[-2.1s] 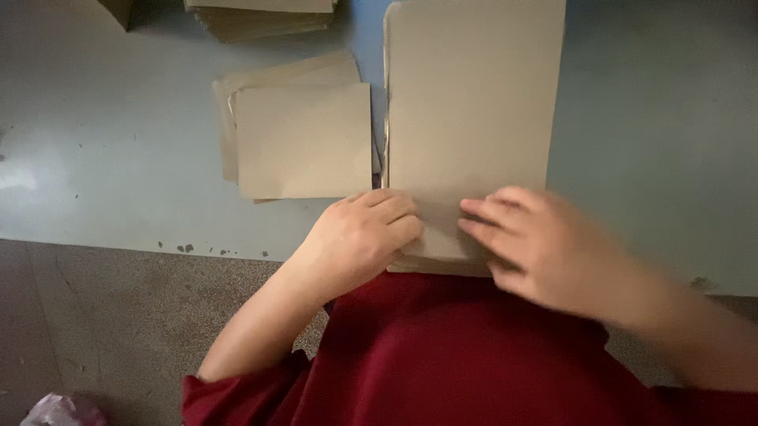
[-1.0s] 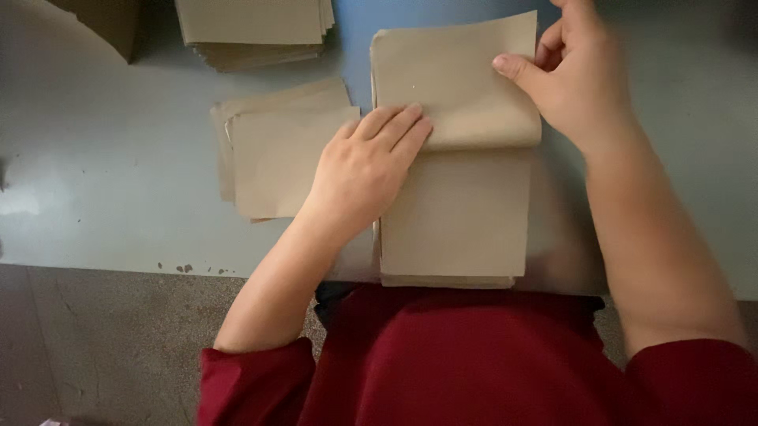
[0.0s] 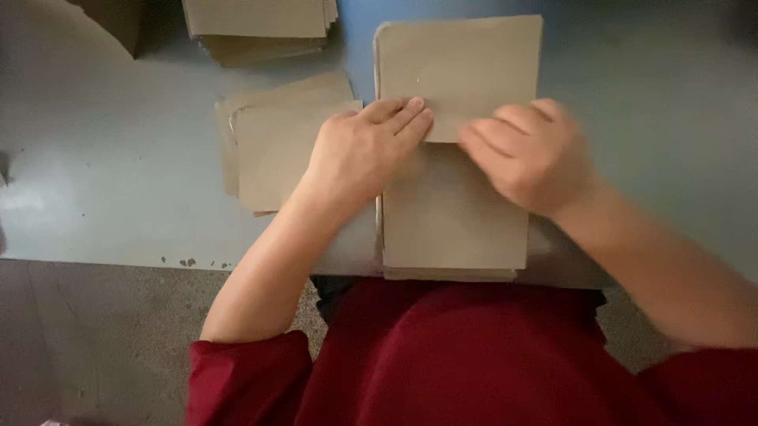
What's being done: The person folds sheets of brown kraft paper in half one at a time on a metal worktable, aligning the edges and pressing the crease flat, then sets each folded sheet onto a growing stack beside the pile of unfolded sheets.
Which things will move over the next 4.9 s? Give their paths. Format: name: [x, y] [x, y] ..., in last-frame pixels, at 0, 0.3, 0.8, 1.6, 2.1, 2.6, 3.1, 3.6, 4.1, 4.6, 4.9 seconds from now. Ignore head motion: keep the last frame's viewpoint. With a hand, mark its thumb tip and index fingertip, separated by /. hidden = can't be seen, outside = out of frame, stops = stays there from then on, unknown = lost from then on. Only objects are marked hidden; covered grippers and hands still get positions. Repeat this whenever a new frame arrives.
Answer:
brown kraft paper sheet: [459, 80] [459, 82] [290, 144] [291, 145] [291, 145] [291, 145] [291, 145] [291, 145] hidden hidden hidden
brown kraft paper sheet: [452, 211] [452, 211] [452, 211] [456, 147] [458, 130] [457, 87] [457, 84] [438, 98] [299, 142] [316, 125] [316, 125]
brown kraft paper sheet: hidden hidden hidden hidden [450, 211] [450, 211] [450, 211] [450, 211] [450, 211] [476, 110] [483, 105]
left hand: [401, 144]/[423, 110] [388, 139]/[422, 106] [255, 195]/[278, 171] [412, 265]/[406, 253] [408, 230]/[407, 184] [397, 156]/[423, 129] [400, 147]/[416, 128] [352, 146]/[380, 126] [266, 192]/[285, 175] [399, 240]/[424, 193] [406, 216]/[427, 189]
right hand: [471, 140]/[468, 135] [581, 134]/[581, 130] [469, 277]/[461, 242] [479, 277]/[474, 247] [494, 227]/[488, 216] [477, 55]/[490, 26] [445, 153]/[443, 142] [514, 208]/[529, 195] [471, 252]/[467, 224] [483, 245]/[479, 214] [493, 241]/[485, 212]

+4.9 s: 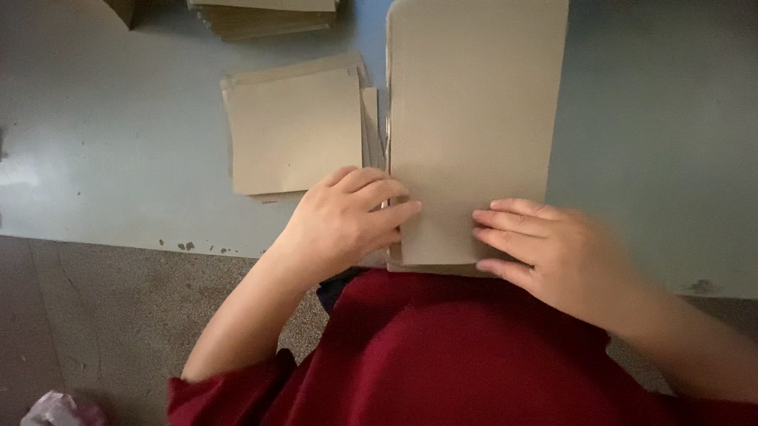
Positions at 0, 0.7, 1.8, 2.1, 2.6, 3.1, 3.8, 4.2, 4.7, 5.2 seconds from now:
brown kraft paper sheet: [476, 130] [502, 45] [555, 11] [549, 20] [548, 38] [526, 35] [589, 9] [362, 83] [378, 65] [378, 65]
brown kraft paper sheet: hidden hidden hidden hidden hidden [567, 34] [525, 133] [537, 117] [574, 68] [545, 94]
left hand: [390, 237]/[413, 209] [436, 51]/[429, 25] [455, 126]/[457, 110] [440, 123]/[449, 106] [438, 122]/[456, 94] [441, 130]/[458, 94] [469, 91]/[497, 59] [324, 157]/[347, 134] [490, 220]/[494, 203] [461, 232]/[464, 224]
right hand: [485, 271]/[478, 236] [550, 52]/outside [502, 119]/[496, 107] [536, 116]/[537, 110] [619, 114]/[641, 94] [576, 55]/[573, 31] [553, 227]/[553, 170] [543, 266]/[519, 210] [600, 183]/[580, 169] [580, 223]/[565, 203]

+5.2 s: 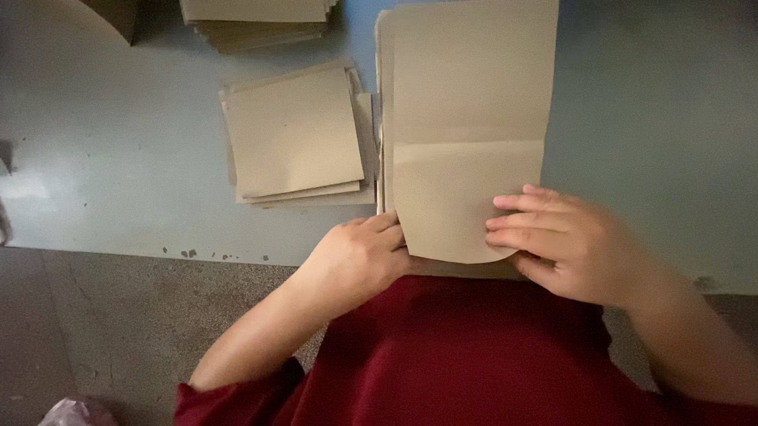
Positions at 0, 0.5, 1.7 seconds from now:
left hand: [400, 268]/[404, 260] [431, 262]/[412, 249] [441, 220]/[425, 155]
right hand: [509, 260]/[493, 242] [498, 268]/[486, 225] [513, 182]/[511, 164]

